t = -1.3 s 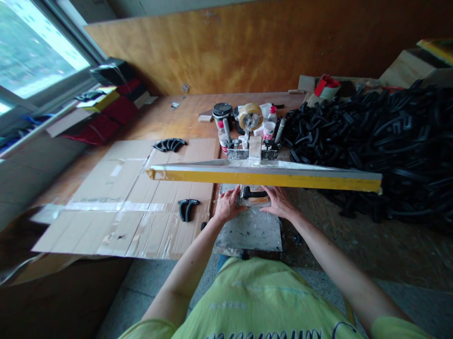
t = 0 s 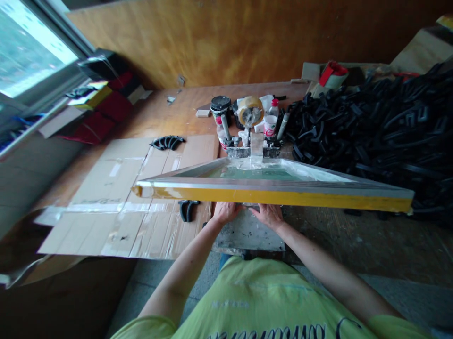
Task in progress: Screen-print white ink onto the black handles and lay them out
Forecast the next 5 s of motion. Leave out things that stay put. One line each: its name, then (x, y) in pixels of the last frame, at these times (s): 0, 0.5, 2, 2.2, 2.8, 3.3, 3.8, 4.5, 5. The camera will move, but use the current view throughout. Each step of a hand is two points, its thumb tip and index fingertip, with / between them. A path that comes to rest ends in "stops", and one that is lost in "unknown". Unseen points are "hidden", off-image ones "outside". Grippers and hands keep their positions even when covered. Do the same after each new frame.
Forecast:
yellow-edged screen printing frame: (263, 179) (263, 179) (263, 179) (263, 179) (260, 178) (253, 217) (251, 213) (249, 221) (267, 179)
small wooden squeegee: (256, 146) (256, 146) (256, 146) (256, 146) (256, 146) (255, 164) (249, 202) (248, 163) (242, 149)
left hand: (242, 207)/(239, 197) (244, 207)/(241, 190) (249, 208)/(239, 186) (249, 208)/(237, 184) (184, 168)/(200, 161) (222, 212)/(218, 198) (222, 212)/(221, 201) (204, 201)/(215, 196) (216, 190)/(224, 187)
right hand: (252, 209)/(252, 193) (251, 208)/(251, 191) (260, 206)/(270, 189) (260, 207)/(272, 189) (293, 192)/(302, 177) (260, 170)/(256, 155) (257, 201)/(253, 202) (258, 156)/(258, 138) (260, 197)/(260, 193)

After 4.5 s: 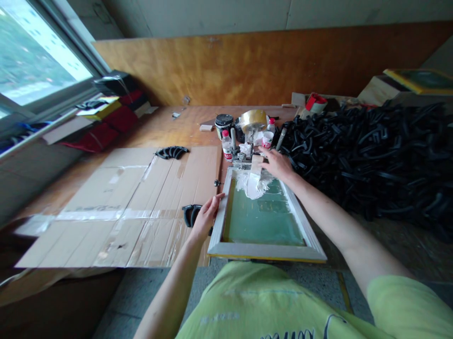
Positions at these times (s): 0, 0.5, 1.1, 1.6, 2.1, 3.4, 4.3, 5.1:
yellow-edged screen printing frame: (260, 212) (277, 171) (277, 171) (277, 171) (277, 171) (277, 171) (258, 213) (258, 213)
small wooden squeegee: (257, 165) (254, 152) (254, 152) (254, 152) (254, 152) (254, 152) (256, 173) (256, 190)
black plastic handle: hidden (258, 195) (229, 211) (230, 208) (230, 205) (177, 215) stops
black plastic handle: hidden hidden (311, 185) (306, 188) (256, 196) (253, 197) hidden hidden
left hand: (217, 198)/(224, 196) (229, 188)/(233, 188) (230, 215)/(230, 219) (231, 213)/(232, 214) (230, 209)/(233, 210) (180, 209)/(176, 214) (228, 210)/(226, 202) (227, 209)/(225, 201)
right hand: (262, 163)/(261, 148) (263, 200)/(262, 196) (314, 187)/(315, 194) (309, 195)/(308, 192) (261, 199)/(255, 196) (260, 199)/(255, 196) (257, 175)/(256, 173) (255, 194)/(253, 190)

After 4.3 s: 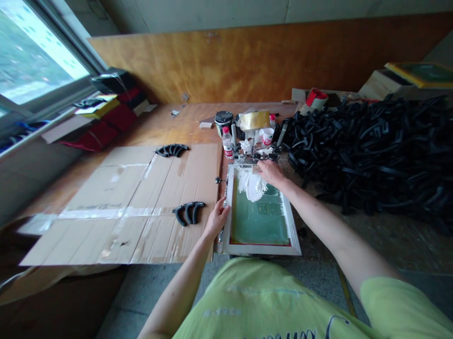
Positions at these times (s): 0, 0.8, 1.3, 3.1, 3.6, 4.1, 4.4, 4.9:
yellow-edged screen printing frame: (260, 209) (260, 208) (277, 162) (273, 164) stops
small wooden squeegee: (258, 169) (257, 186) (257, 147) stops
black plastic handle: hidden hidden (260, 192) hidden (235, 224) (229, 224) (227, 229) (229, 224)
white wiping cloth: hidden hidden hidden (279, 157) (270, 208) (238, 224) (236, 224) (256, 209)
left hand: (229, 206)/(227, 199) (229, 205)/(226, 198) (215, 163)/(223, 163) unknown
right hand: (258, 172)/(257, 169) (256, 190)/(254, 186) unknown

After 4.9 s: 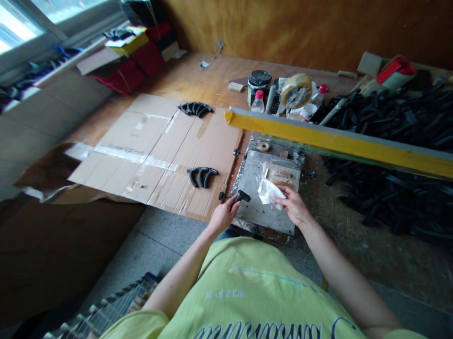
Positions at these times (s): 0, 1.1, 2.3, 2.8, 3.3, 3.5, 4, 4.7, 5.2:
black plastic handle: (239, 199) (282, 209) hidden hidden (318, 200) (324, 203) hidden hidden hidden
black plastic handle: hidden hidden hidden hidden hidden (337, 174) (328, 180) (276, 177) (279, 177)
white wiping cloth: (270, 192) (309, 184) (299, 137) (299, 137) (299, 137) (299, 137) hidden hidden hidden
left hand: (239, 203)/(238, 197) (283, 214)/(277, 214) unknown
right hand: (272, 198)/(274, 190) (314, 186)/(315, 188) (314, 128)/(320, 119) (323, 144)/(322, 134) (336, 177)/(333, 164) (337, 180)/(337, 174) (319, 183)/(323, 177) (278, 171)/(274, 168) (286, 183)/(281, 178)

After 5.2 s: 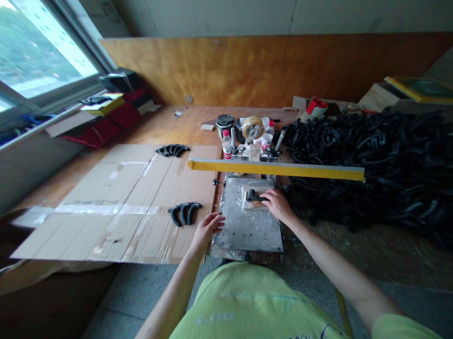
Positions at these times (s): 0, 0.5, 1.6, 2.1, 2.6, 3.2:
yellow-edged screen printing frame: (270, 169) (270, 169) (259, 191) (255, 214) stops
small wooden squeegee: (255, 153) (255, 153) (255, 153) (254, 170) (252, 196) (253, 187)
left hand: (221, 216)/(222, 214) (218, 186)/(219, 183) (209, 177)/(219, 179) (226, 210)/(223, 202) stops
right hand: (264, 201)/(259, 198) (263, 201)/(254, 195) (270, 198)/(264, 194) (253, 177)/(252, 170) (257, 197)/(255, 198) (252, 192)/(250, 187)

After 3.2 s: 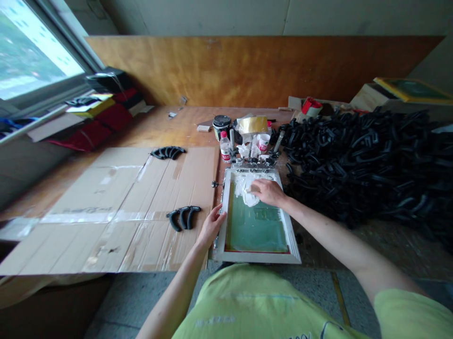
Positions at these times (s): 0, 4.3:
yellow-edged screen printing frame: (258, 215) (269, 176)
small wooden squeegee: (253, 188) (255, 156)
left hand: (227, 213)/(224, 204) (235, 196)/(232, 196)

